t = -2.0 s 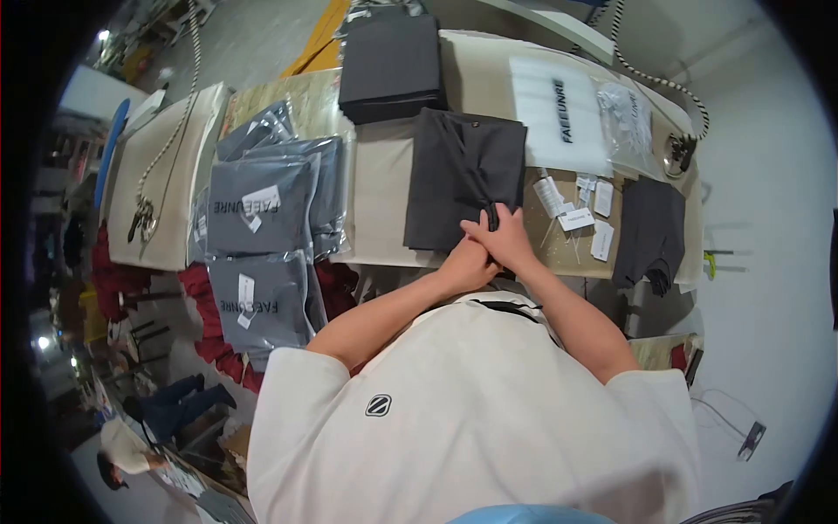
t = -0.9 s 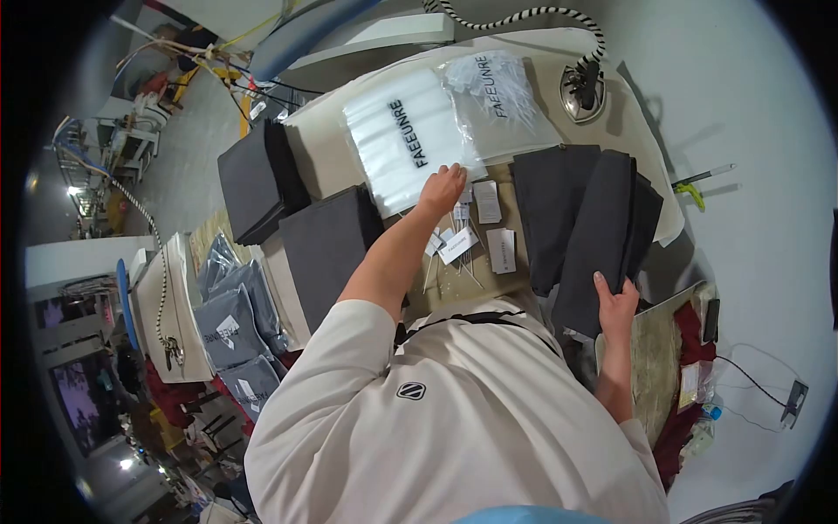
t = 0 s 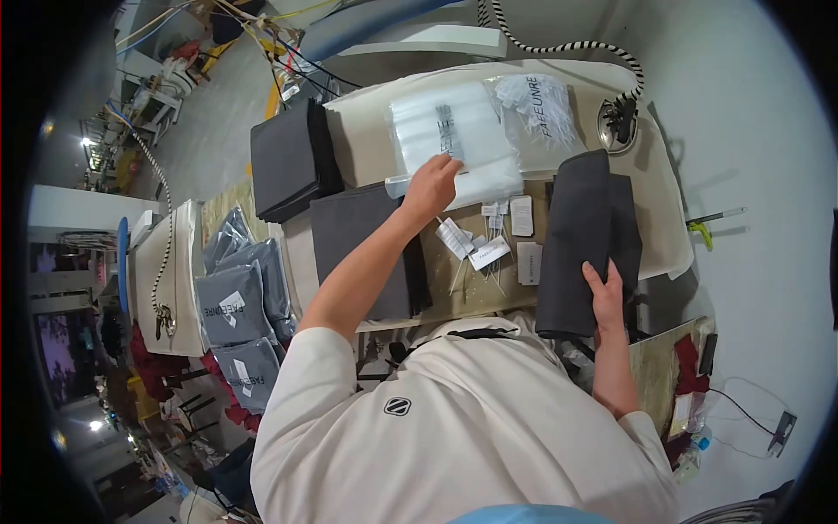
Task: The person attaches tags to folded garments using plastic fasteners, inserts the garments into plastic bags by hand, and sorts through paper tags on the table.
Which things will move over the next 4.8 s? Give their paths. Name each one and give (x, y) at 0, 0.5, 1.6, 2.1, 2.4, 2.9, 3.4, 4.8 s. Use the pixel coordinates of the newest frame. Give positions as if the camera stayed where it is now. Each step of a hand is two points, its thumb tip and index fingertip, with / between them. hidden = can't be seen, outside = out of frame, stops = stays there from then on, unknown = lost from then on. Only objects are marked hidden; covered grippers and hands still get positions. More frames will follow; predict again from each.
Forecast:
folded dark gray garment: (576, 245) (475, 259) (398, 225) (397, 195) (452, 215) (377, 295) (384, 276) (353, 267)
clear printed plastic bag: (449, 144) (442, 209) (351, 186) (314, 187) (320, 230) (318, 214) (309, 223) (302, 250)
left hand: (449, 176)/(459, 166) (445, 276)/(477, 259) (357, 269)/(387, 245) (300, 269)/(295, 265) (351, 292)/(347, 283) (348, 262)/(344, 239) (340, 285)/(329, 267) (364, 260)/(349, 232)
right hand: (588, 262)/(585, 249) (482, 257)/(484, 249) (397, 221)/(410, 221) (407, 198)/(416, 190) (463, 239)/(467, 224) (432, 298)/(421, 287) (422, 286)/(420, 270) (421, 289)/(403, 274)

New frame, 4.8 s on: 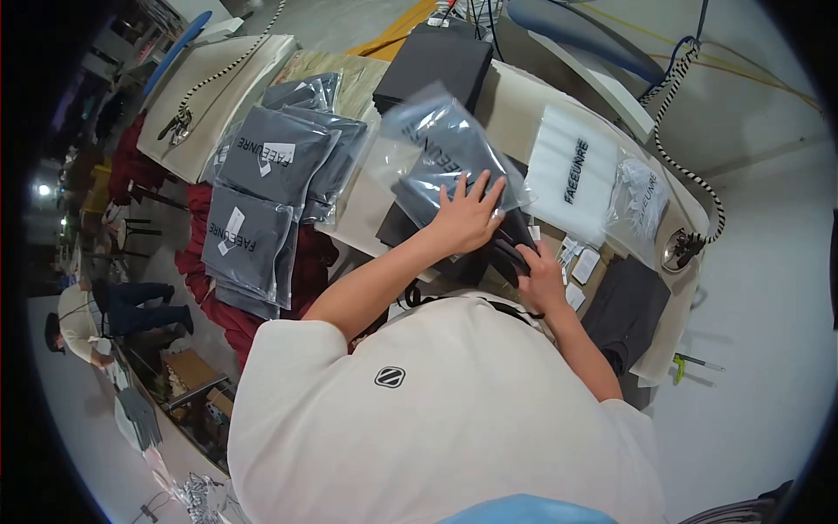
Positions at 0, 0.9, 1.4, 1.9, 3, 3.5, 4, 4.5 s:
folded dark gray garment: (474, 210) (445, 186) (436, 188) (432, 193) (269, 161) (246, 177) (246, 185) (246, 185)
clear printed plastic bag: (448, 160) (449, 186) (436, 193) (432, 196) (269, 165) (248, 178) (247, 186) (247, 186)
left hand: (497, 213)/(497, 180) (465, 263)/(476, 231) (413, 263)/(405, 239) (456, 283)/(456, 279) (269, 213)/(270, 214) (292, 203)/(287, 199) (368, 207)/(370, 205) (393, 268)/(393, 262)
right hand: (520, 270)/(518, 247) (512, 250)/(516, 243) (474, 271)/(476, 275) (455, 283)/(461, 288) (366, 193)/(372, 169) (538, 288)/(545, 281) (547, 283)/(554, 276) (537, 257)/(542, 257)

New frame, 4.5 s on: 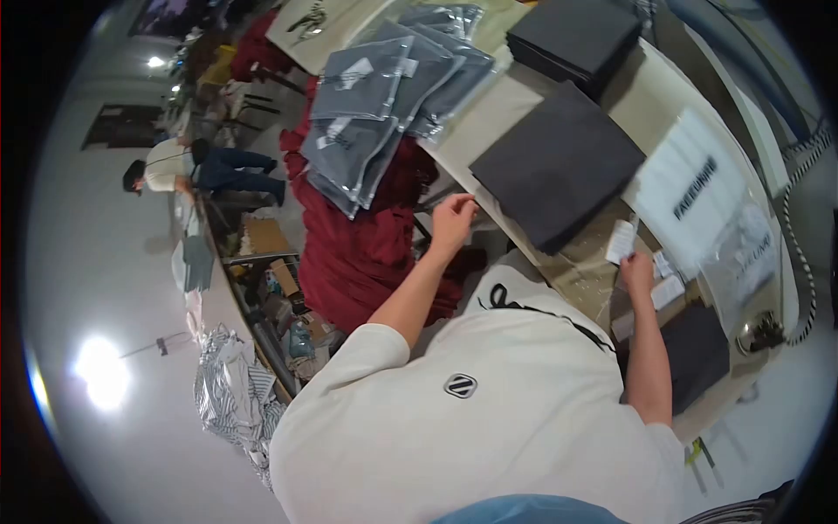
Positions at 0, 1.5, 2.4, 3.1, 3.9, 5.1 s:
folded dark gray garment: (694, 354) (694, 354) (694, 354) (694, 354) (694, 354) (678, 372)
white paper tag with fastener: hidden (699, 417) (692, 390) (697, 397) (694, 393) (685, 386)
left hand: (471, 202)/(475, 197) (685, 382)/(684, 371) (688, 381)/(685, 380) (689, 373)/(687, 375) (704, 384)/(706, 380) (715, 328)/(716, 319)
right hand: (623, 258)/(628, 261) (701, 424)/(702, 419) (696, 396)/(693, 393) (693, 399)/(695, 395) (713, 393)/(710, 390) (728, 371)/(730, 367)

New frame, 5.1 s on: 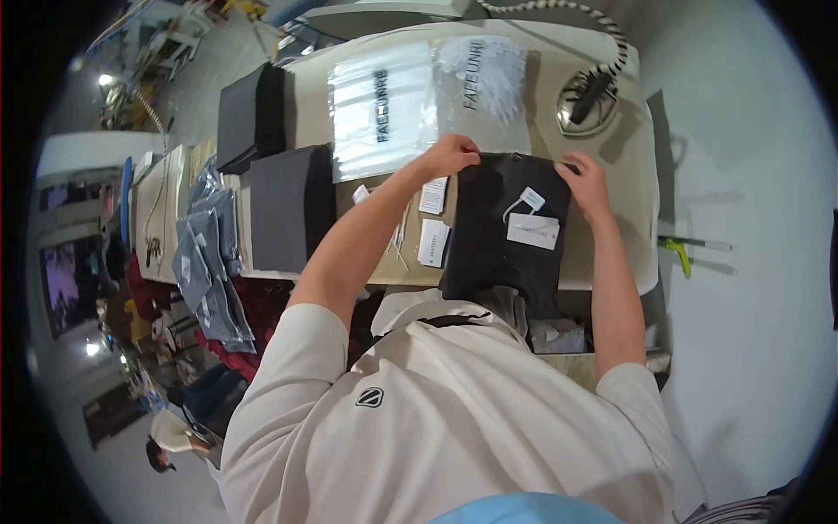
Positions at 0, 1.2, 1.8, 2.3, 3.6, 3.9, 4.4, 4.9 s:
folded dark gray garment: (509, 229) (306, 210) (297, 212) (289, 226) (511, 289) (499, 257) (466, 256) (457, 238)
white paper tag with fastener: (533, 231) (301, 201) (287, 205) (276, 217) (532, 310) (522, 292) (486, 301) (461, 269)
left hand: (478, 163)/(479, 156) (262, 204)/(266, 201) (262, 229)/(258, 223) (253, 259)/(262, 252) (403, 162)/(408, 155) (402, 167)/(408, 161) (408, 163)/(407, 163) (399, 173)/(404, 160)
right hand: (557, 168)/(561, 162) (311, 180)/(316, 185) (295, 193)/(318, 197) (287, 232)/(297, 226) (485, 311)/(509, 306) (465, 294)/(486, 292) (429, 298)/(447, 287) (415, 267)/(438, 258)

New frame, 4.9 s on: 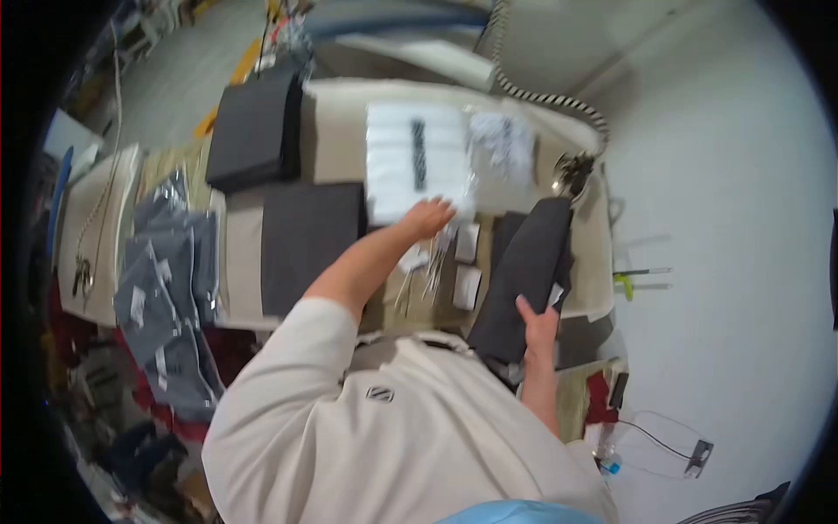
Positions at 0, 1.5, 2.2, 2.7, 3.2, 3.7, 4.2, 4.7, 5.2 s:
folded dark gray garment: (524, 278) (467, 249) (399, 205) (351, 206) (389, 242) (364, 296) (336, 270) (325, 272) (312, 268)
clear printed plastic bag: (418, 159) (437, 213) (340, 164) (293, 175) (281, 206) (296, 204) (269, 232) (259, 255) (277, 256)
white paper tag with fastener: (555, 295) (501, 253) (433, 180) (396, 172) (433, 257) (380, 266) (357, 247) (345, 258) (321, 255)
left hand: (443, 222)/(449, 211) (460, 290)/(469, 281) (376, 268)/(397, 251) (263, 284)/(257, 272) (293, 280)/(290, 271) (300, 280)/(306, 256) (310, 293)/(293, 268) (311, 268)/(296, 242) (330, 262)/(319, 231)
right hand: (517, 298)/(524, 291) (475, 258)/(469, 262) (393, 219)/(405, 225) (343, 206)/(358, 214) (439, 279)/(438, 266) (393, 303)/(393, 292) (364, 289)/(365, 277) (393, 296)/(377, 277) (391, 302)/(371, 287)

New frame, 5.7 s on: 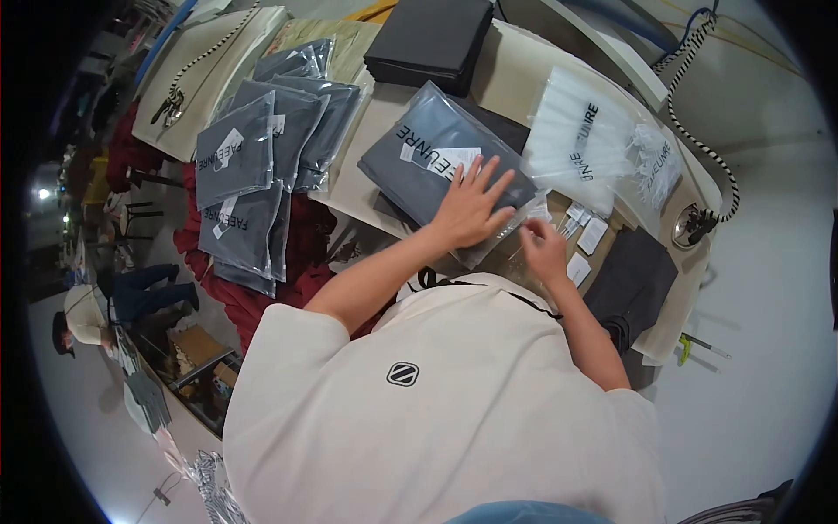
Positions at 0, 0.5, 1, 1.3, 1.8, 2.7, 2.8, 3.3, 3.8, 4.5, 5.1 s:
folded dark gray garment: (443, 166) (443, 169) (457, 167) (456, 170) (265, 120) (275, 146) stops
clear printed plastic bag: (449, 172) (449, 175) (462, 170) (459, 173) (269, 122) (274, 147) stops
white paper tag with fastener: (452, 162) (454, 157) (468, 154) (450, 155) (242, 91) (278, 122) (278, 122) (278, 122) hidden hidden hidden
white paper tag with fastener: (538, 210) (538, 210) (538, 210) (538, 210) (538, 210) (538, 210) (538, 210) (557, 229) (658, 324) (659, 301) (651, 291)
left hand: (508, 211)/(509, 176) (549, 183)/(543, 181) (512, 196)/(502, 185) (415, 210)/(430, 210) (218, 147)/(228, 138) (461, 216)/(462, 212) (487, 229)/(488, 225) (556, 254)/(547, 259) (649, 323)/(652, 317) (642, 294)/(635, 291) (647, 293)/(643, 293)
right hand: (513, 239)/(518, 216) (549, 188)/(539, 190) (520, 238)/(514, 242) (474, 243)/(472, 249) (392, 244)/(385, 220) (504, 262)/(504, 254) (519, 278)/(517, 269) (605, 314)/(603, 305) (664, 328)/(665, 321) (667, 308)/(667, 301) (661, 299)/(660, 291)

